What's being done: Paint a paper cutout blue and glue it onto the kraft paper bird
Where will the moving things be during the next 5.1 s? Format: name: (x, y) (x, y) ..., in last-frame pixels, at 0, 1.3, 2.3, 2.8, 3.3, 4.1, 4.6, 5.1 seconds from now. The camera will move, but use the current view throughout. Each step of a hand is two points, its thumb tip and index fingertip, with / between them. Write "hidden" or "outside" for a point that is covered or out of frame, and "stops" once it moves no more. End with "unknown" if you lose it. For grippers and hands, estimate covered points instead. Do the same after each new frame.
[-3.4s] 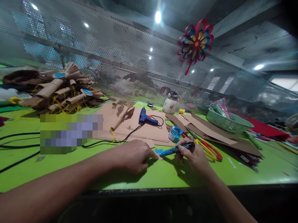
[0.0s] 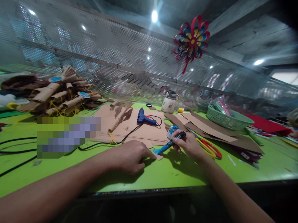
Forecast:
black marker with blue-painted tip: (171, 143) (172, 144) (172, 143) (177, 138) (178, 135) (191, 144) (187, 147) (182, 146)
left hand: (141, 162)/(160, 159) (141, 163)/(161, 159) (141, 162)/(161, 159) (141, 162)/(162, 159) (142, 162)/(159, 161) (156, 161)/(165, 136) (154, 158)/(164, 135) (156, 157)/(163, 133)
right hand: (172, 139)/(173, 140) (172, 140)/(173, 141) (172, 140)/(173, 140) (178, 133)/(179, 135) (181, 129)/(180, 132) (198, 139)/(196, 141) (191, 141)/(190, 144) (184, 141)/(183, 143)

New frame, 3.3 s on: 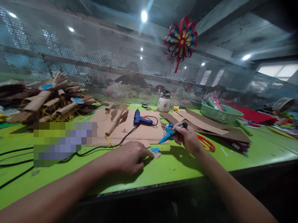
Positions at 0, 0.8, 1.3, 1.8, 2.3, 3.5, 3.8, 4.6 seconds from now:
black marker with blue-painted tip: (173, 133) (185, 140) (181, 143) (177, 143) (179, 138) (172, 145) stops
left hand: (141, 161)/(156, 160) (154, 160)/(161, 135) (152, 156)/(160, 134) (154, 155)/(159, 132) (146, 148)/(156, 139) (142, 156)/(154, 157) stops
right hand: (175, 127)/(175, 130) (191, 135)/(190, 137) (185, 138)/(185, 140) (178, 138)/(178, 140) (181, 133)/(181, 135) (171, 143)/(171, 145) (170, 145)/(170, 146) (172, 146)/(172, 147)

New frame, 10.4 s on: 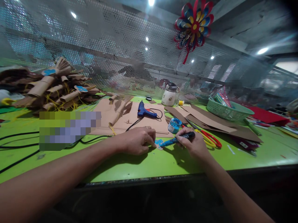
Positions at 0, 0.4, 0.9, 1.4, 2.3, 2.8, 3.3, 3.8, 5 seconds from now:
black marker with blue-painted tip: (177, 139) (180, 140) (178, 140) (179, 140) (179, 139) (178, 140) (178, 140) (177, 140) (186, 115)
right hand: (177, 137)/(178, 139) (178, 137)/(179, 140) (177, 137)/(177, 139) (179, 136)/(180, 139) (178, 135)/(180, 138) (177, 135)/(179, 138) (177, 136)/(179, 138) (176, 135)/(179, 138) (187, 111)/(190, 114)

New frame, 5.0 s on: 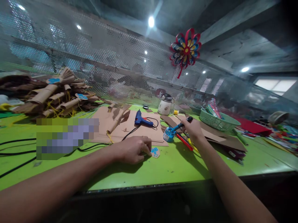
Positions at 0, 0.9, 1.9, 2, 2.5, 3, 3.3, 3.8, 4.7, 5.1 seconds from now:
black marker with blue-painted tip: (181, 125) (182, 136) (170, 146) (170, 146) (175, 141) (172, 145) (171, 146) (172, 145) (174, 143) (184, 131)
right hand: (181, 121)/(184, 124) (183, 131)/(183, 133) (169, 142)/(171, 144) (169, 142)/(171, 144) (175, 136)/(176, 139) (171, 140)/(172, 143) (169, 142)/(171, 144) (171, 140)/(173, 142) (173, 137)/(175, 141) (186, 128)/(187, 130)

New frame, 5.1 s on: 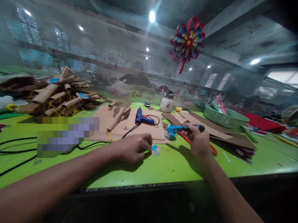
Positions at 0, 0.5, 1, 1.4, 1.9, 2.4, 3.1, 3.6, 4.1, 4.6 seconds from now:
black marker with blue-painted tip: (185, 128) (179, 127) stops
small paper cutout with blue paint: (156, 150) (156, 150) (156, 150) (156, 150) (156, 150) (154, 151) (154, 151) (156, 138) stops
left hand: (141, 154)/(153, 156) (144, 143)/(147, 143) (142, 148)/(146, 148) (146, 152)/(146, 151) (147, 151)/(147, 150) (146, 151)/(147, 150) (146, 152)/(147, 151) (148, 141)/(150, 142) (150, 142)/(148, 143) (150, 143)/(149, 143)
right hand: (188, 125)/(188, 127) (175, 125)/(177, 126) (170, 144)/(168, 145) (159, 151)/(158, 150) (161, 151)/(159, 151) (162, 149)/(163, 153) (159, 151)/(160, 152) (161, 138)/(163, 144) (158, 138)/(160, 142) (157, 141)/(158, 146)

